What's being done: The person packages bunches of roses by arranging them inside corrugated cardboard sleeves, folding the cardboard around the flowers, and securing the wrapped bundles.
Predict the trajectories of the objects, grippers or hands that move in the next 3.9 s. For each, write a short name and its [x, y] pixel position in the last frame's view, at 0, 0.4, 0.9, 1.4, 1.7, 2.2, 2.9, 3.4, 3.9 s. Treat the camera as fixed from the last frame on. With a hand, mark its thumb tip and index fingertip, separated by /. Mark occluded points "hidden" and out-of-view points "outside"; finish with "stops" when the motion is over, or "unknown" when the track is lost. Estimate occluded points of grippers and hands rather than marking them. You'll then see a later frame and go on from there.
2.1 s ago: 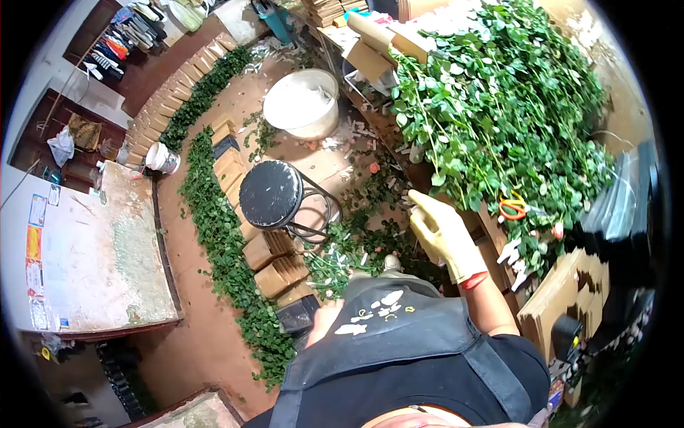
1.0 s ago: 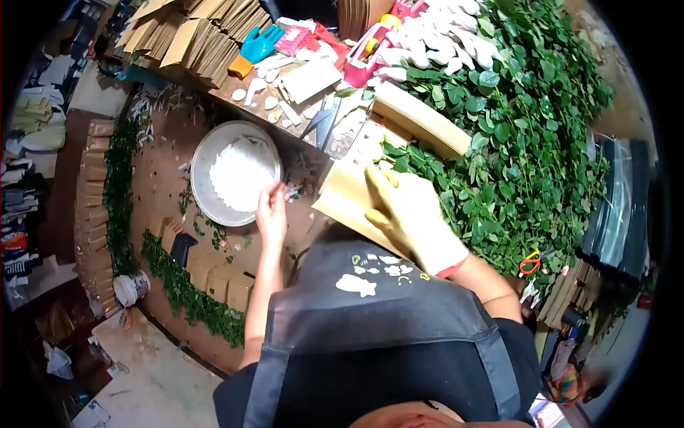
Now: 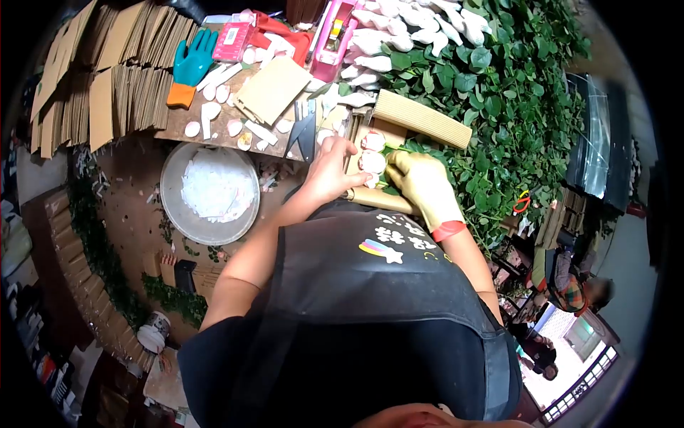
long-stemmed pink rose: hidden hidden hidden [506, 94] [484, 94] [440, 168] [411, 173] stops
long-stemmed pink rose: hidden hidden hidden hidden [471, 121] [471, 121] [463, 127] [443, 161] [438, 155]
left hand: [368, 180]/[350, 152] [377, 164]/[366, 129] [385, 155]/[385, 147] [386, 157]/[392, 148] [385, 157]/[389, 150] [375, 155]/[379, 123] [378, 155]/[389, 131] [380, 155]/[376, 137] [380, 146]/[374, 126]
right hand: [391, 170]/[396, 163] [410, 158]/[414, 155] [447, 158]/[442, 157] [533, 123]/[535, 113] [520, 127]/[521, 113] [501, 184]/[494, 172] [477, 144]/[479, 139] [470, 179]/[469, 163] [408, 143]/[416, 143]

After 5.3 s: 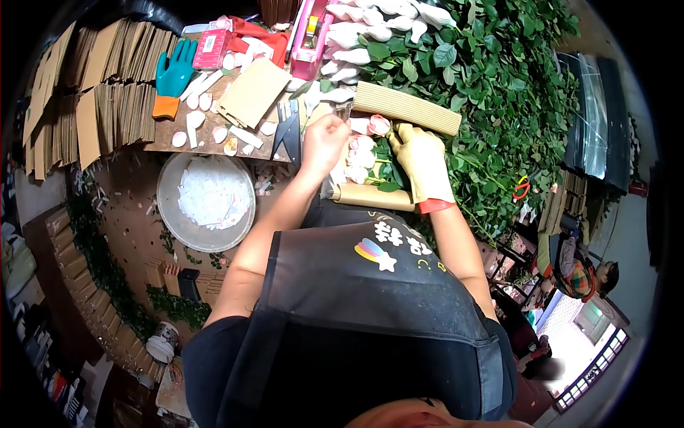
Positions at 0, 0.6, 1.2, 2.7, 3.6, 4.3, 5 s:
long-stemmed pink rose: [427, 144] [421, 141] [421, 141] [416, 144] [413, 138] stops
white foam bud nets: [335, 129] [195, 206] hidden hidden hidden hidden hidden
left hand: [349, 122]/[346, 133] [214, 208]/[201, 201] [360, 178]/[344, 131] [368, 166]/[353, 131] [369, 154]/[358, 130] [368, 154]/[363, 129] [369, 153]/[357, 123]
right hand: [389, 135]/[401, 134] [400, 163]/[401, 156] [385, 177]/[389, 172] [383, 153]/[385, 140] [381, 135]/[384, 132] stops

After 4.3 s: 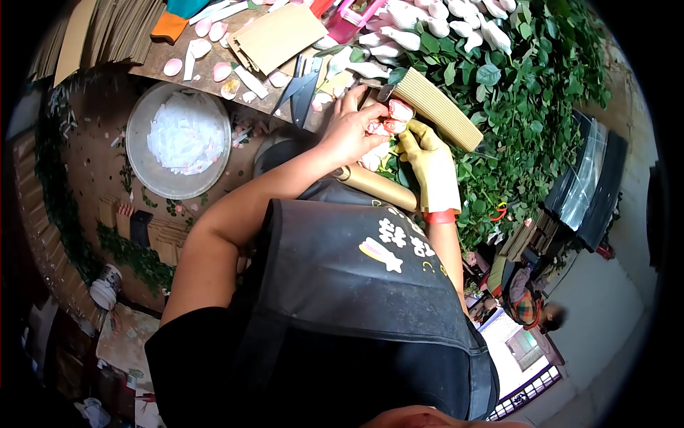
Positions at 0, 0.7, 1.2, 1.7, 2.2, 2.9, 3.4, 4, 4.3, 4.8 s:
long-stemmed pink rose: [437, 139] [437, 141] [434, 139] [458, 176] [431, 145] [421, 150] [433, 154] hidden hidden hidden
left hand: [381, 140]/[385, 113] [382, 139]/[379, 105] [381, 122]/[375, 107] [386, 124]/[383, 107] [383, 124]/[377, 106] [384, 126]/[377, 105] [384, 127]/[377, 107] [361, 109]/[363, 98] [400, 159]/[427, 133] [392, 161]/[419, 132]
right hand: [404, 132]/[404, 123] [407, 130]/[408, 126] [411, 126]/[418, 129] [449, 171]/[457, 157] [416, 126]/[419, 126] [398, 125]/[404, 119] [398, 229]/[402, 229] [426, 182]/[429, 164] [404, 165]/[421, 152] [377, 203]/[388, 181]

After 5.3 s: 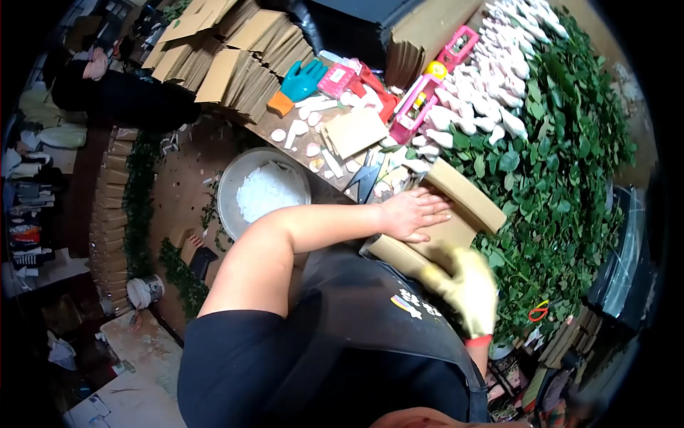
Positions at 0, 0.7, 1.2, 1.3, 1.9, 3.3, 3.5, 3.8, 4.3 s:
corrugated cardboard sleeve: [440, 221] [454, 218] [440, 232] [439, 231] [444, 222] [442, 216] stops
small flat cardboard piece: [356, 132] [352, 128] [407, 127] [433, 160] [429, 224] [452, 231] stops
rose with white net cover: hidden hidden hidden hidden hidden [462, 272] [450, 273] [441, 275] [441, 275]
left hand: [426, 239]/[450, 215] [435, 233]/[450, 210] [427, 241]/[447, 216] [428, 241]/[449, 214] [417, 221]/[432, 206] [405, 240]/[433, 203] [401, 240]/[418, 232] stops
right hand: [428, 272]/[441, 251] [351, 141]/[342, 123] [411, 142]/[409, 132] [442, 171]/[442, 168] [444, 223]/[441, 230] [483, 295]/[482, 294] [470, 294]/[471, 289] [544, 232]/[552, 214] [573, 146]/[573, 134]

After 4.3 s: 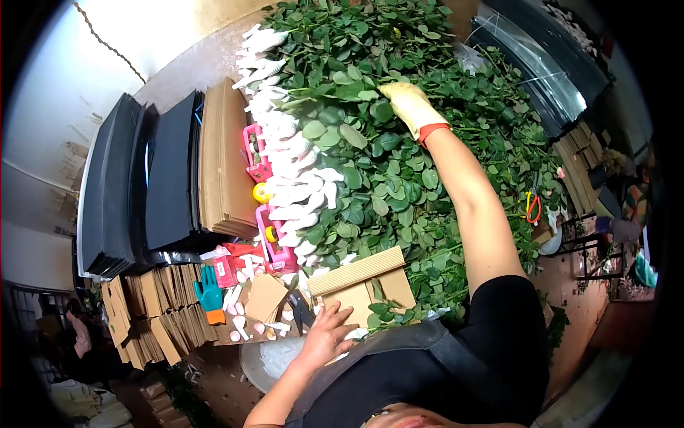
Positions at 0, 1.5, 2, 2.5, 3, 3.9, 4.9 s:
leafy stem without bloom: [358, 94] [410, 163] [394, 188] [394, 184] [391, 186] hidden hidden
right hand: [390, 97]/[380, 89] [458, 183]/[435, 165] [547, 212]/[554, 190] [469, 190]/[450, 170] [416, 195]/[411, 166] [471, 155]/[477, 119] [416, 214]/[405, 188]

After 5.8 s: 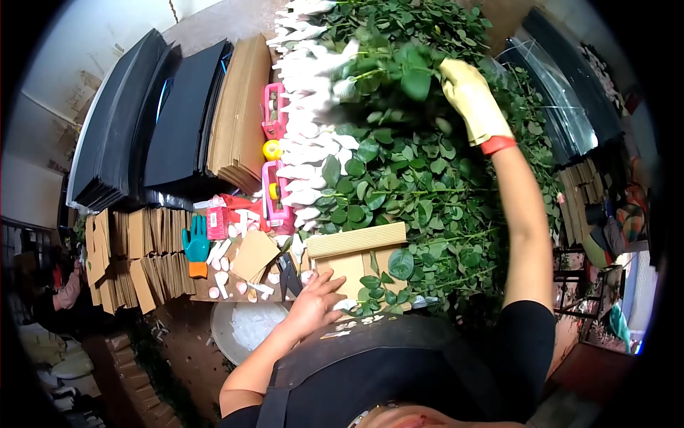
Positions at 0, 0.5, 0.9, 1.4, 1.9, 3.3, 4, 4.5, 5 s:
rose with white net cover: [417, 71] [426, 133] [405, 260] [408, 285] [414, 282] stops
leafy rose stem: hidden hidden hidden hidden hidden [433, 112] [428, 73] hidden hidden
left hand: [336, 314]/[343, 297] [340, 313]/[345, 298] [341, 311]/[338, 280] [338, 309]/[344, 283] [341, 309]/[346, 285] [350, 297]/[344, 291] stops
right hand: [449, 77]/[443, 71] [446, 128]/[438, 112] [442, 266]/[432, 259] [439, 289]/[443, 289] [438, 161]/[431, 139] [449, 117]/[449, 108] [455, 76]/[438, 61] [555, 188]/[564, 173] [406, 80]/[392, 65]

